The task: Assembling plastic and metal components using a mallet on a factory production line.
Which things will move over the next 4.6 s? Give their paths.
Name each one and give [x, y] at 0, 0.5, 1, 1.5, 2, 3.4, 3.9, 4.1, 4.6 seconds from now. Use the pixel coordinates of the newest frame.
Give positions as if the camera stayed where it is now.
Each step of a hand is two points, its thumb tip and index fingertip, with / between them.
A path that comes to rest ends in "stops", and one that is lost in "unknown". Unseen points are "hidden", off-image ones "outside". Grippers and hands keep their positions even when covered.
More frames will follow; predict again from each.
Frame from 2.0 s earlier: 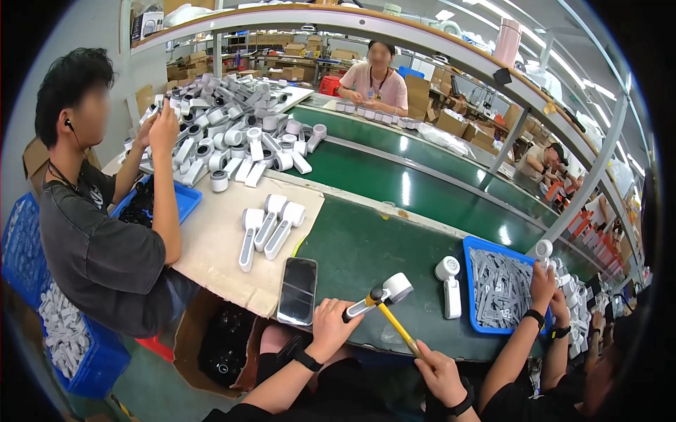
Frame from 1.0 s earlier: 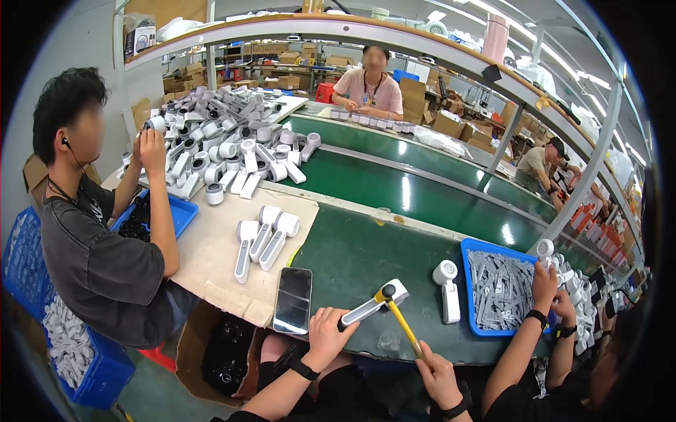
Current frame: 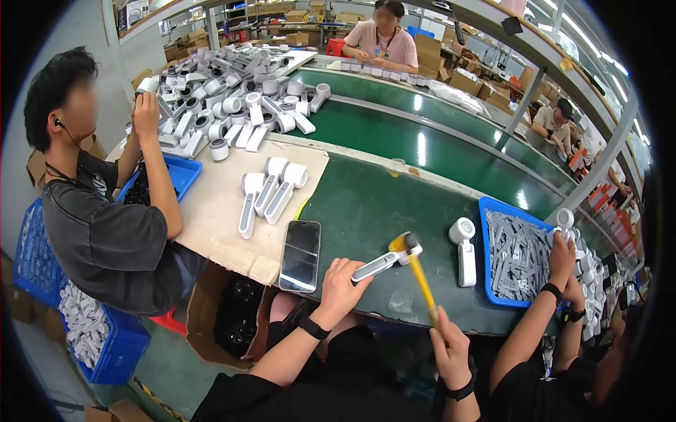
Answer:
yellow-handled mallet: [421, 281] [403, 290] [401, 290] [419, 284] [418, 283] [481, 266] [459, 281] [433, 275] [433, 284]
white handheld fan housing: [384, 262] [386, 259] [388, 260] [393, 259] [388, 258] [329, 216] [283, 201] [277, 207] [277, 207]
white handheld fan housing: [465, 250] [465, 250] [465, 250] [465, 250] [465, 250] [465, 250] [440, 254] [409, 249] [398, 251]
left hand: [369, 277]/[364, 268] [370, 276]/[364, 267] [371, 277]/[362, 271] [377, 275]/[371, 268] [377, 274]/[370, 266] [314, 237]/[314, 216] [280, 218]/[277, 199] [360, 249]/[351, 219] [391, 282]/[383, 248]
right hand: [433, 333]/[440, 307] [423, 338]/[427, 313] [419, 340]/[421, 315] [434, 332]/[438, 310] [429, 332]/[431, 312] [475, 307]/[485, 288] [457, 316]/[465, 298] [436, 321]/[442, 301] [435, 334]/[442, 313]

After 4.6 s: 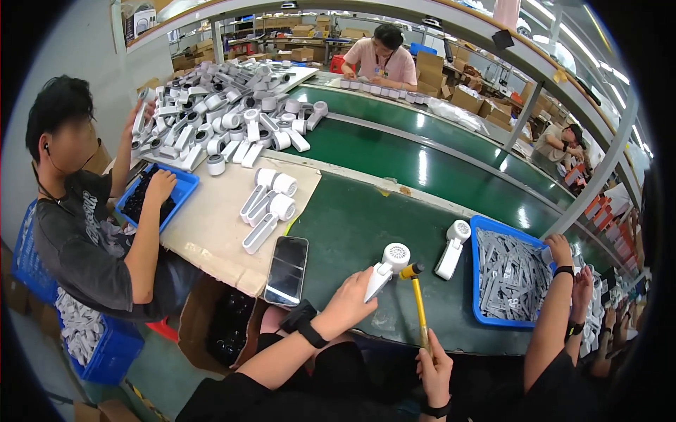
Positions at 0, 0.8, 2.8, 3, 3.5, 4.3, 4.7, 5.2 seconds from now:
yellow-handled mallet: [419, 303] [386, 299] [380, 311] [367, 313] [373, 309] [370, 311] [402, 297] [417, 299]
white handheld fan housing: [384, 270] [370, 274] [370, 279] [373, 277] [373, 277] [373, 277] [373, 278] [379, 272]
left hand: [377, 300]/[370, 266] [352, 291]/[349, 282] [349, 299]/[342, 290] [348, 296]/[340, 288] [350, 297]/[342, 287] [348, 299]/[340, 289] [350, 298]/[342, 287] [366, 281]/[370, 271]
right hand: [420, 353]/[428, 332] [409, 349]/[412, 324] [405, 359]/[404, 336] [400, 360]/[397, 336] [402, 359]/[401, 334] [398, 359]/[399, 335] [418, 345]/[422, 322] [417, 348]/[423, 327]

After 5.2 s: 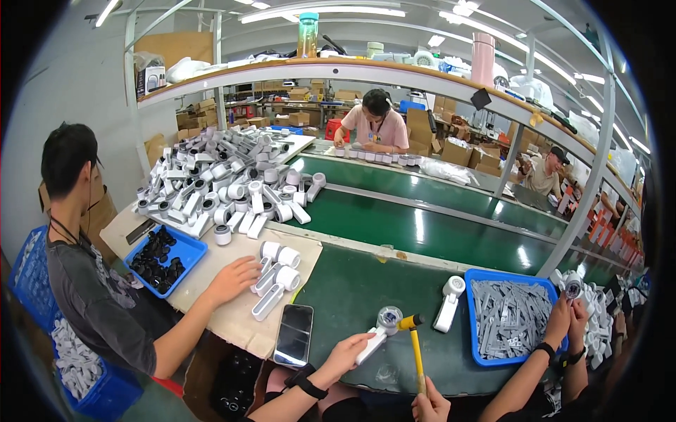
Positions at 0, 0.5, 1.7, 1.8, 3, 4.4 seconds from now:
yellow-handled mallet: [417, 353] [400, 358] [397, 374] [397, 374] [407, 372] [458, 336]
white handheld fan housing: [379, 332] [376, 341] [382, 350] [381, 351] [386, 351] [239, 281]
left hand: [368, 342]/[372, 332] [357, 346]/[363, 342] [365, 364]/[360, 354] [366, 364]/[360, 354] [368, 365]/[361, 356] [256, 290]/[250, 281]
right hand: [420, 396]/[425, 377] [409, 397]/[414, 378] [416, 417]/[419, 395] [418, 417]/[420, 395] [424, 412]/[428, 391] [456, 374]/[465, 356]

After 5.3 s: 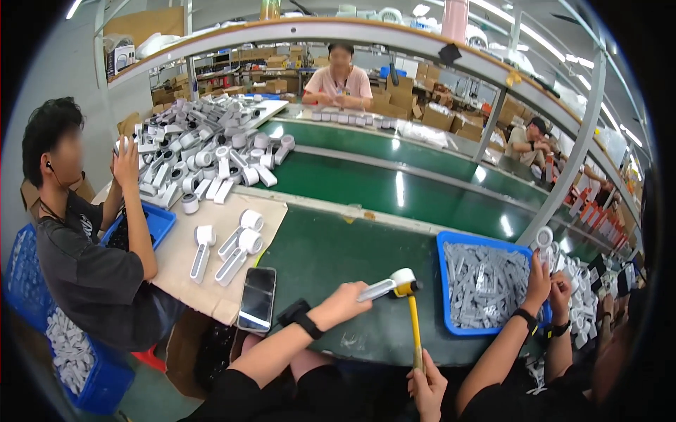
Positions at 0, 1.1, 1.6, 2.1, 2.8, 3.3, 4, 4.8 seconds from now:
yellow-handled mallet: [415, 323] [363, 333] [358, 329] [358, 329] [360, 336] [360, 340] [392, 321] [355, 335]
white handheld fan housing: [386, 285] [339, 310] [340, 312] [342, 310] [339, 313] [340, 312] [341, 310] [331, 305]
left hand: [369, 302]/[367, 290] [331, 323]/[324, 314] [331, 324]/[322, 316] [332, 323]/[321, 316] [332, 324]/[324, 314] [331, 325]/[322, 315] [323, 310]/[325, 305] [319, 321]/[312, 312]
right hand: [416, 371]/[422, 351] [387, 376]/[390, 353] [378, 380]/[379, 357] [376, 377]/[376, 354] [383, 378]/[384, 356] [383, 382]/[384, 360] [398, 373]/[401, 351] [380, 376]/[381, 354]

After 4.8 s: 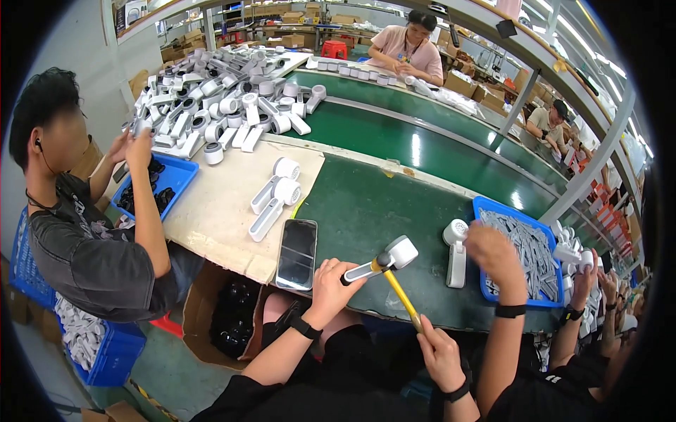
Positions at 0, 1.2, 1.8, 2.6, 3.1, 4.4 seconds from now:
yellow-handled mallet: [401, 295] [416, 283] [467, 285] [438, 284] [408, 281] [414, 274]
white handheld fan housing: [380, 263] [396, 255] [255, 198] stops
white handheld fan housing: [456, 252] [456, 252] [456, 252] [402, 251] [388, 255] [384, 259]
left hand: [362, 280]/[355, 270] [371, 271]/[365, 261] [270, 216]/[261, 203] [381, 268]/[377, 257] [369, 269]/[362, 261] [366, 277]/[358, 267]
right hand: [423, 339]/[427, 316] [428, 328]/[432, 305] [460, 323]/[472, 306] [440, 332]/[448, 311] [427, 327]/[430, 305] [427, 326]/[428, 303]

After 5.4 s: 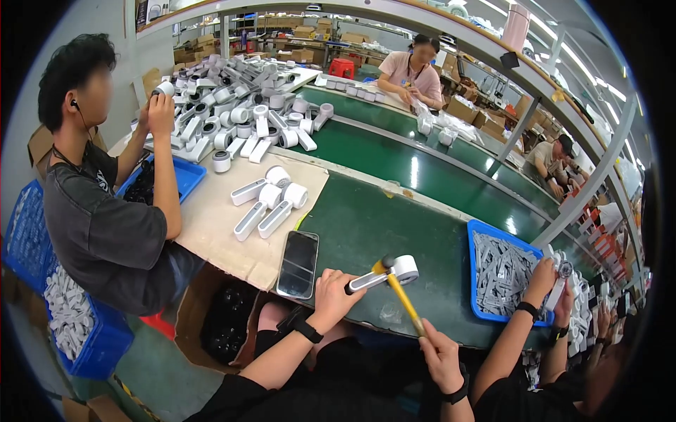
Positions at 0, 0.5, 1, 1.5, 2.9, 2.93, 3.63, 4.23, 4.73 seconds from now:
yellow-handled mallet: [405, 300] [418, 294] [409, 300] [404, 302] [427, 289] [414, 293] [400, 302] [417, 296] [435, 275]
left hand: [363, 291]/[357, 282] [364, 290]/[359, 280] [360, 289]/[354, 277] [364, 292]/[359, 283] [375, 289]/[369, 281] [374, 289]/[369, 281] [372, 293]/[366, 282] [372, 293]/[367, 283] [366, 274]/[364, 261]
right hand: [421, 341]/[423, 321] [430, 336]/[434, 316] [421, 345]/[429, 322] [421, 346]/[424, 326] [431, 335]/[436, 315] [430, 335]/[435, 315] [418, 346]/[421, 325] [428, 340]/[432, 321] [436, 321]/[440, 302]

